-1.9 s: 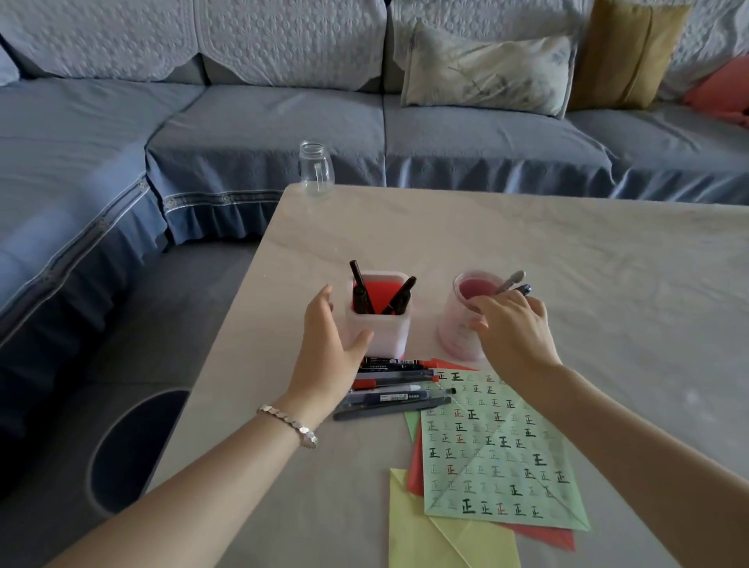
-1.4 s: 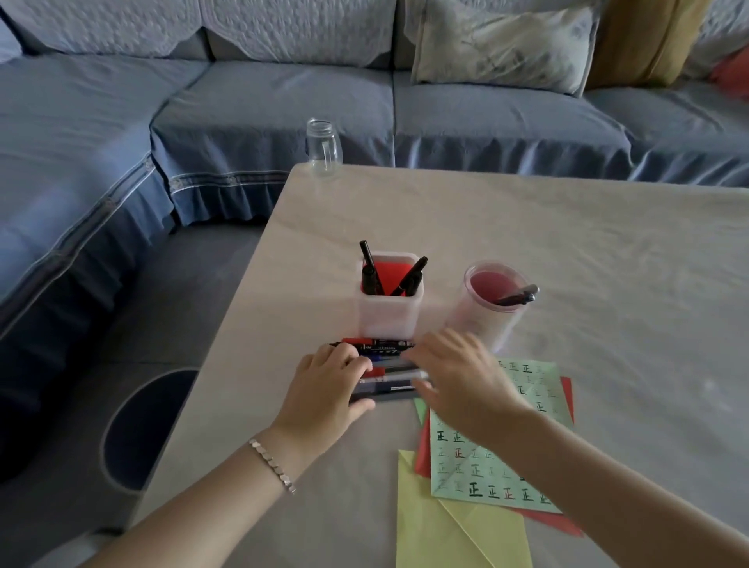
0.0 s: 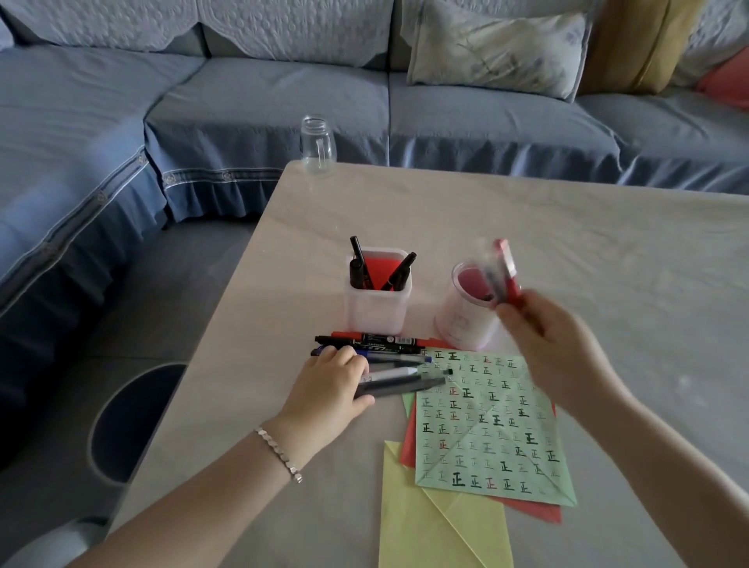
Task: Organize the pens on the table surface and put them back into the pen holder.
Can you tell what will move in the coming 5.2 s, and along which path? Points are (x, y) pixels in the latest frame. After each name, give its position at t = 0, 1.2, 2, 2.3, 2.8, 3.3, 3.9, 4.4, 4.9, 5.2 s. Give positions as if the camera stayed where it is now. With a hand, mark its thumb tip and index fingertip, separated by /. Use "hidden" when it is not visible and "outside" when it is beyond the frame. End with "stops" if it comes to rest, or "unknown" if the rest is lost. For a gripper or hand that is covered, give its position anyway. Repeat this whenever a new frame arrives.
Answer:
red and clear gel pen: (507, 272) (499, 291) stops
dark gray pen: (398, 388) (397, 384) (412, 334) (401, 237) (388, 254) (399, 277) stops
pair of white and clear pens: (396, 376) (419, 382) (539, 288) (589, 235) (509, 266) (505, 278) stops
red and black markers: (386, 341) (386, 341) (386, 341) (386, 341) (386, 341) (386, 341) (348, 351) (391, 341) (394, 283) (376, 221)
blue-capped pen: (374, 356) (374, 356) (374, 356) (374, 356) (374, 356) (374, 356) (353, 366) (415, 341) (479, 332) (526, 334)
left hand: (380, 386)/(371, 363) (423, 386)/(422, 399) (400, 281)/(407, 291) (384, 238)/(390, 227) (382, 261)/(385, 249) (364, 355)/(368, 325) (337, 382)/(333, 360) (413, 332)/(416, 326) (394, 262)/(394, 242) (389, 209)/(382, 190)
right hand: (492, 299)/(490, 318) (407, 397)/(392, 360) (515, 286)/(517, 308) (525, 232)/(529, 233) (491, 248)/(513, 232) (454, 305)/(444, 300) (386, 363)/(384, 368) (392, 347)/(393, 380) (446, 333)/(461, 373) (465, 333)/(477, 343)

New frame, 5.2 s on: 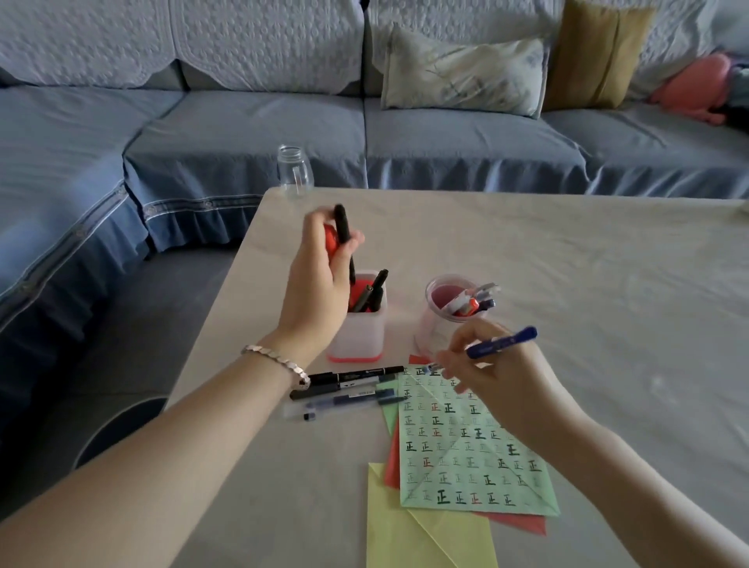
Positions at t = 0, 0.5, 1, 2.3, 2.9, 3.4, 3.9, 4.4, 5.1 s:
red and black markers: (342, 248) (358, 294) (347, 299) stops
blue-capped pen: (486, 349) (492, 275) (446, 297) (455, 290) stops
bunch of black and translucent pens: (348, 386) (348, 386) (348, 386) (429, 382) (433, 393) (435, 377) (386, 246) (427, 287) (601, 224)
thin clear pen with dark ends: (356, 408) (356, 408) (356, 408) (406, 387) (407, 395) (377, 384) (322, 360) (401, 307) (573, 217)
left hand: (357, 235)/(348, 218) (355, 294)/(350, 262) (347, 401)/(328, 361) (416, 364)/(427, 371) (418, 360)/(432, 369) (394, 341)/(407, 350) (328, 311)/(352, 322) (408, 264)/(428, 275) (481, 318)/(439, 259)
right hand: (436, 349)/(447, 359) (475, 264)/(474, 267) (446, 283)/(446, 269) (418, 370)/(402, 415) (416, 385)/(394, 406) (405, 368)/(405, 389) (369, 259)/(370, 266) (419, 298)/(410, 318) (537, 222)/(537, 229)

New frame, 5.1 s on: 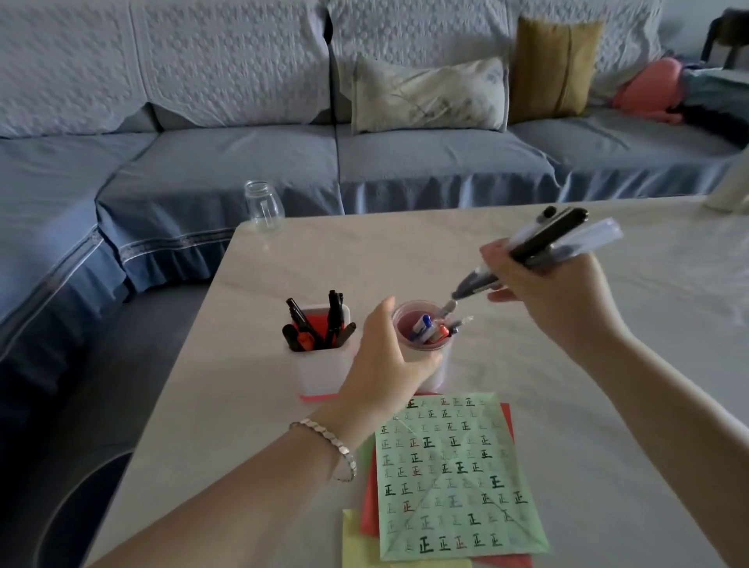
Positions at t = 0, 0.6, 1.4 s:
bunch of black and translucent pens: (538, 249) (442, 304) (419, 322)
thin clear pen with dark ends: (511, 244) (450, 292) hidden
left hand: (442, 347)/(397, 289) (430, 341)/(412, 311) (428, 342)/(412, 308)
right hand: (480, 250)/(481, 257) (420, 289)/(433, 297) (413, 280)/(409, 281)

